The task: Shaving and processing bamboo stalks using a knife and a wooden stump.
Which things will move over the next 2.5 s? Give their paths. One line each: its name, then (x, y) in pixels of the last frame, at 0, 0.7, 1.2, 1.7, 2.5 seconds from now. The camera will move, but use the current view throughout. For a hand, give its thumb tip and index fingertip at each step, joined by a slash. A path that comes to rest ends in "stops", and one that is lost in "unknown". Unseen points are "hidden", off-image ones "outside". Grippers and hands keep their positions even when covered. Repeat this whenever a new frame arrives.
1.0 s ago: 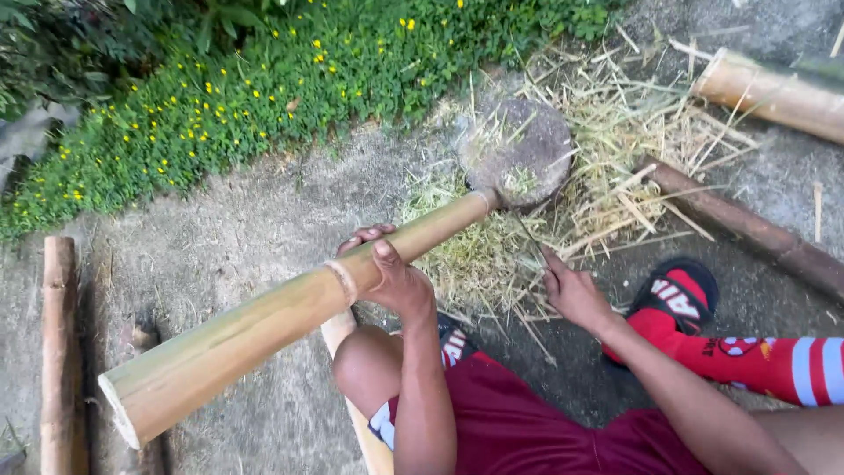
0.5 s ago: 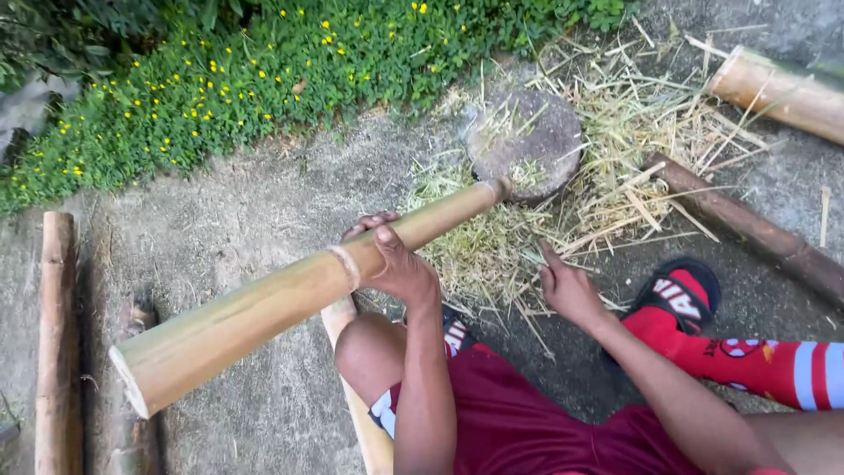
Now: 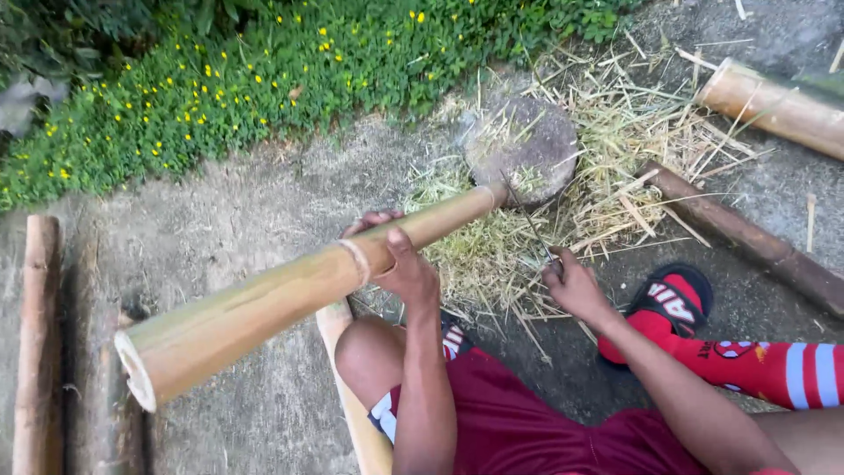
long shaved bamboo stalk: (314, 280) (306, 306) (307, 310) (309, 309) (317, 301)
knife with a thin dark blade: (533, 230) (509, 217) (507, 215) (507, 216) (518, 220)
left hand: (401, 231)/(361, 223) (393, 241)/(361, 241) stops
right hand: (550, 272)/(556, 246) (520, 227)/(521, 241) (519, 225)/(520, 241) (518, 230)/(519, 246) (528, 228)/(529, 245)

